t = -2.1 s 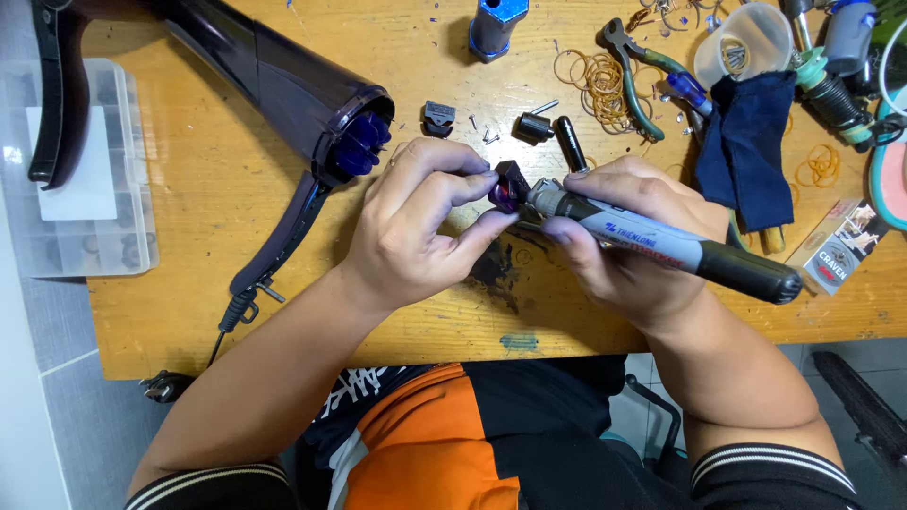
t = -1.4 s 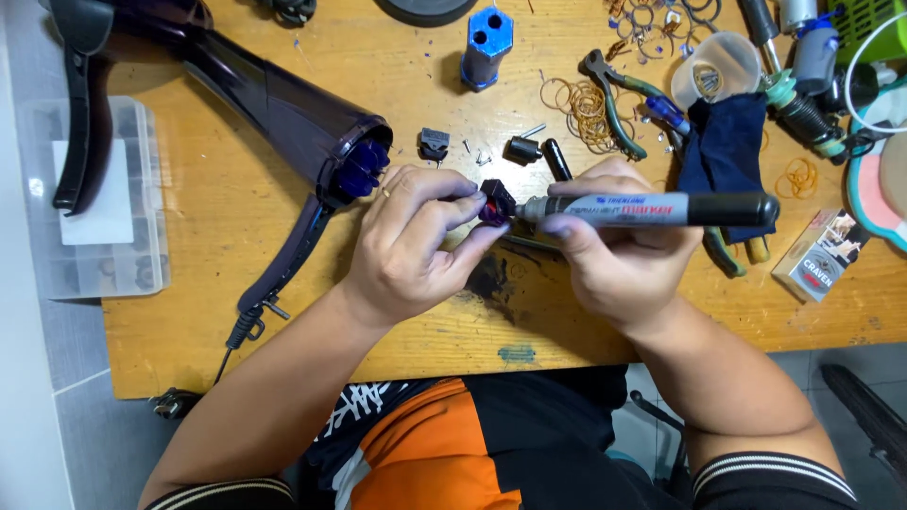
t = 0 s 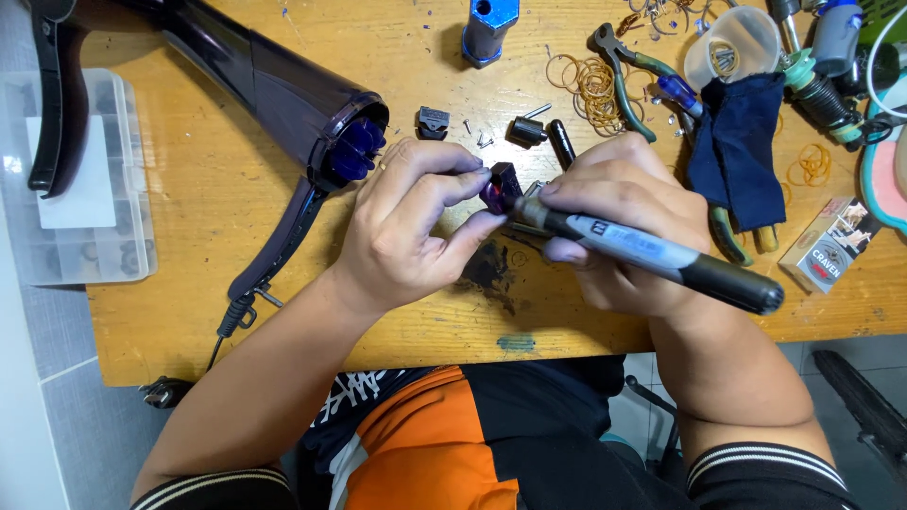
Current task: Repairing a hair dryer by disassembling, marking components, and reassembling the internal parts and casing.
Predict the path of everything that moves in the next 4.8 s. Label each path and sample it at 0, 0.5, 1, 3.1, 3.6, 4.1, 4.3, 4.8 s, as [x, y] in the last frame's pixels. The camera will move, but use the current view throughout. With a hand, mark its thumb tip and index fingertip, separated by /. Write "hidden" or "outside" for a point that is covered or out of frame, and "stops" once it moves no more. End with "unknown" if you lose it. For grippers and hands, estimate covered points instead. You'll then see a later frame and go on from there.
grey and black permanent marker: [645, 252] [659, 245] [695, 245] [578, 172] [574, 175] [525, 175] stops
right hand: [548, 253]/[545, 198] [561, 243]/[560, 195] [592, 226]/[585, 181] [543, 160]/[544, 112] [544, 163]/[530, 121] [516, 200]/[493, 156] [522, 197]/[492, 162] [518, 205]/[494, 159]

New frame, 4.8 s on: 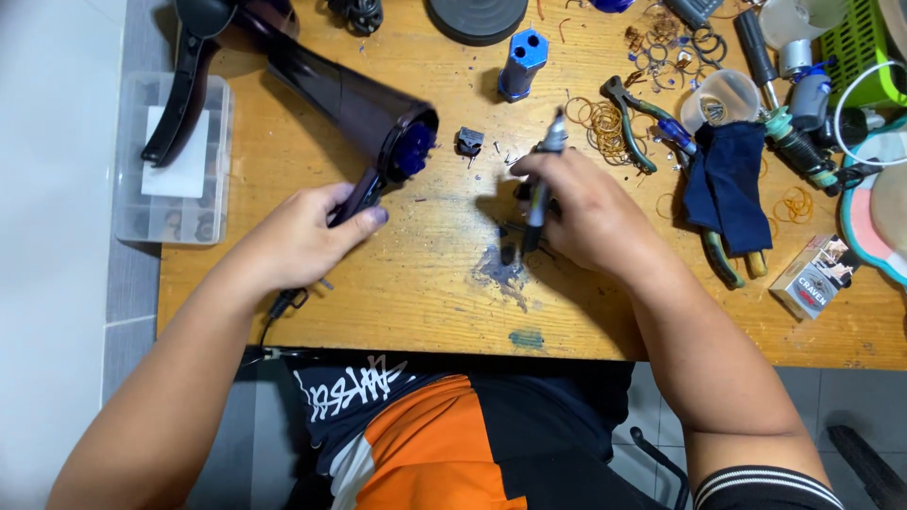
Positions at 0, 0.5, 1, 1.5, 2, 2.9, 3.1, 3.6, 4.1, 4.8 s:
grey and black permanent marker: [543, 181] [613, 197] [639, 184] [598, 191] [584, 212] [578, 213] [574, 215] [570, 216] [563, 219] [555, 236]
purple hair dryer body with blue fan and cord: [371, 116] [400, 102] [474, 83] [447, 89] [450, 98] [483, 109] [500, 110] [506, 115] [492, 98] [474, 89]
small black and purple rocker switch: [523, 191] [548, 192] [566, 179] [542, 179] [519, 191] [511, 202] [512, 199] [517, 203] [514, 201] [501, 223]
left hand: [378, 221]/[368, 221] [389, 171]/[446, 168] [474, 161]/[519, 164] [493, 200]/[495, 161] [512, 213]/[494, 165] [457, 180]/[518, 169] [468, 187]/[529, 165] [483, 205]/[538, 171] [491, 204]/[520, 159] [454, 173]/[515, 181]
right hand: [534, 210]/[518, 165] [551, 204]/[606, 155] [568, 215]/[631, 163] [541, 213]/[586, 170] [533, 237]/[557, 199] [513, 239]/[551, 199] [512, 230]/[542, 200] [514, 223]/[533, 203] [512, 229]/[533, 196] [504, 253]/[522, 219]

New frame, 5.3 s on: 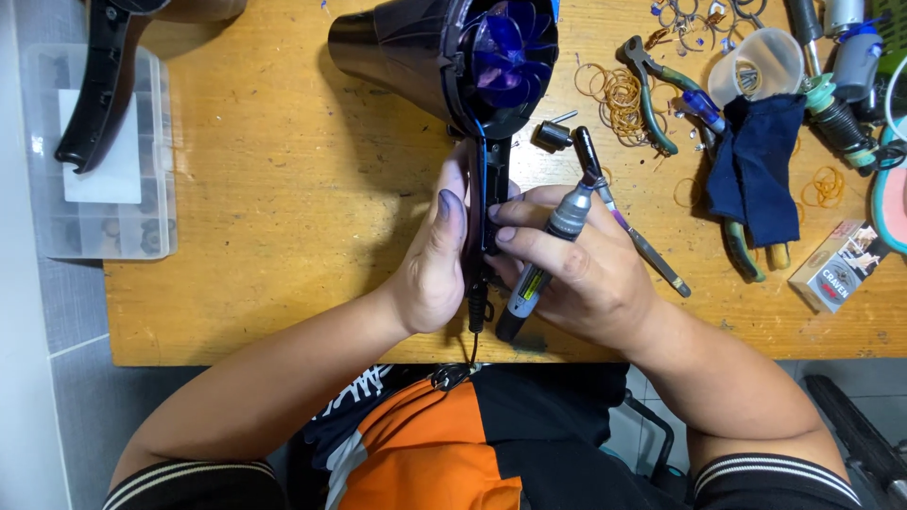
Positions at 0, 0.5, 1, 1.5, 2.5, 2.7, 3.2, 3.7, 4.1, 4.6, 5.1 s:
grey and black permanent marker: [547, 258] [571, 256] [589, 240] [596, 244] [686, 153] [671, 145] [566, 166] [477, 115] [640, 142] [661, 181] [626, 185]
purple hair dryer body with blue fan and cord: [465, 68] [468, 72] [507, 86] [518, 90] [460, 64] [443, 59] [406, 60] [358, 48] [360, 56] [359, 28] [359, 28]
small black and purple rocker switch: [492, 235] [501, 233] [520, 213] [522, 213] [613, 225] [613, 225] [613, 225] [613, 225] [613, 225] hidden hidden
small black and purple rocker switch: [462, 127] [462, 127] [462, 127] [462, 127] [462, 127] [462, 127] [462, 127] [527, 131] [588, 135] [577, 182] [544, 192]
left hand: [447, 196]/[498, 125] [434, 183]/[497, 128] [479, 211]/[522, 150] [482, 209]/[530, 156] [476, 180]/[484, 174] [461, 181]/[473, 162] [445, 137]/[432, 101] [438, 132]/[397, 84] [436, 136]/[392, 108] [559, 233]/[577, 144] [536, 211]/[556, 161]
right hand: [493, 262]/[506, 242] [504, 263]/[533, 247] [514, 242]/[560, 217] [512, 241]/[562, 225] [656, 135]/[670, 110] [651, 129]/[659, 105] [561, 174]/[544, 127] [493, 134]/[470, 95] [584, 144]/[644, 95] [586, 207]/[644, 140] [570, 190]/[605, 134]

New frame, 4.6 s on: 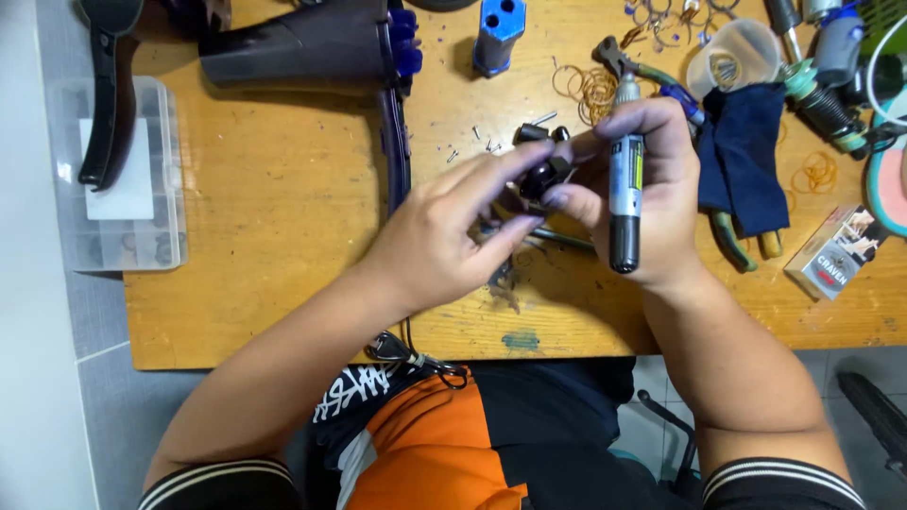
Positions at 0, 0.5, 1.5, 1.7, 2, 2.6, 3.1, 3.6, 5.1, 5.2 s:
grey and black permanent marker: [625, 170] [598, 177] [650, 212] [647, 220] [652, 225] [621, 247] [619, 232] [618, 218] [640, 201] [639, 201]
small black and purple rocker switch: [544, 176] [516, 187] [503, 175] [507, 180] [510, 184] [502, 174] [503, 178] [496, 174] [502, 185] [504, 187]
left hand: [535, 226]/[540, 139] [510, 205]/[524, 156] [494, 202]/[499, 151] [496, 205]/[504, 157] [497, 203]/[508, 156] [500, 199]/[474, 175] [505, 199]/[481, 191] [499, 195]/[481, 186] [506, 205]/[491, 197] [507, 206]/[493, 197]
right hand: [555, 199]/[607, 132] [544, 185]/[575, 129] [582, 208]/[598, 163] [579, 213]/[599, 163] [577, 214]/[593, 166] [534, 237]/[566, 193] [539, 211]/[552, 185] [532, 203]/[549, 168] [553, 195]/[564, 174] [553, 197]/[565, 175]

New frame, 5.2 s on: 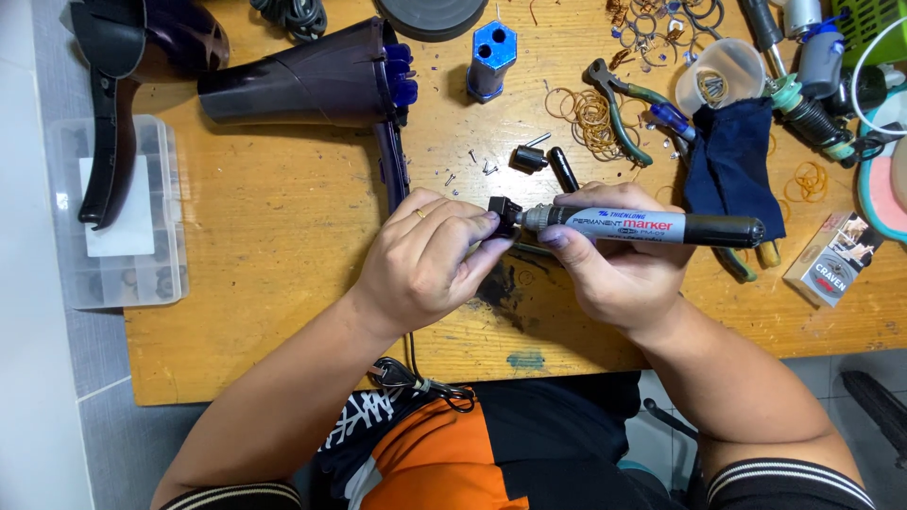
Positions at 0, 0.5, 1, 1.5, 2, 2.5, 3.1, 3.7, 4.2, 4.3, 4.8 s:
grey and black permanent marker: [638, 225] [644, 227] [651, 262] [636, 260] [638, 253] [635, 255] [630, 254] [648, 252] [651, 264] [641, 265] [632, 278]
left hand: [507, 233]/[492, 225] [506, 233]/[487, 223] [502, 238]/[472, 207] [504, 236]/[477, 213] [506, 235]/[481, 215] [504, 232]/[485, 212] [500, 231]/[481, 211] [499, 233]/[477, 212] stops
right hand: [552, 223]/[562, 201] [553, 225]/[564, 202] [566, 252]/[575, 211] [547, 250]/[555, 213] [548, 249]/[557, 214] [549, 245]/[559, 208] [546, 243]/[556, 207] [551, 247]/[561, 210] [554, 253]/[563, 220] [555, 244]/[564, 216] [542, 268]/[554, 230]

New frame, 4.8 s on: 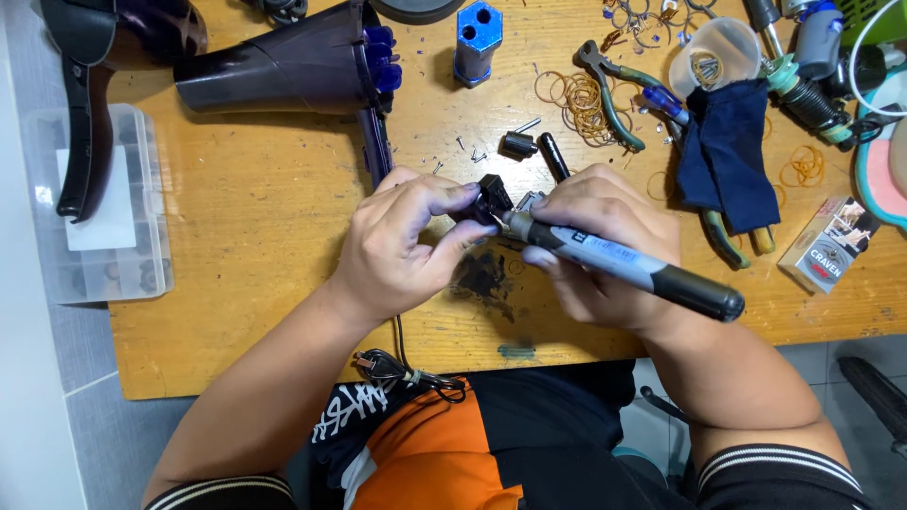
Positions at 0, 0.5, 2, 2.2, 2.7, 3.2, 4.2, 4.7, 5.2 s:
small black and purple rocker switch: [489, 200] [488, 199] [492, 213] stops
left hand: [487, 226]/[459, 205] [486, 226]/[468, 194] [479, 235]/[477, 204] [480, 235]/[477, 204] [479, 236]/[475, 207] [486, 242]/[475, 205] [479, 240]/[482, 203] stops
right hand: [527, 255]/[540, 215] [528, 250]/[537, 209] [528, 245]/[542, 210] [532, 250]/[540, 210] [531, 252]/[541, 216] [531, 251]/[550, 202] [537, 248]/[543, 212] [537, 257]/[537, 221] [555, 259]/[540, 221]

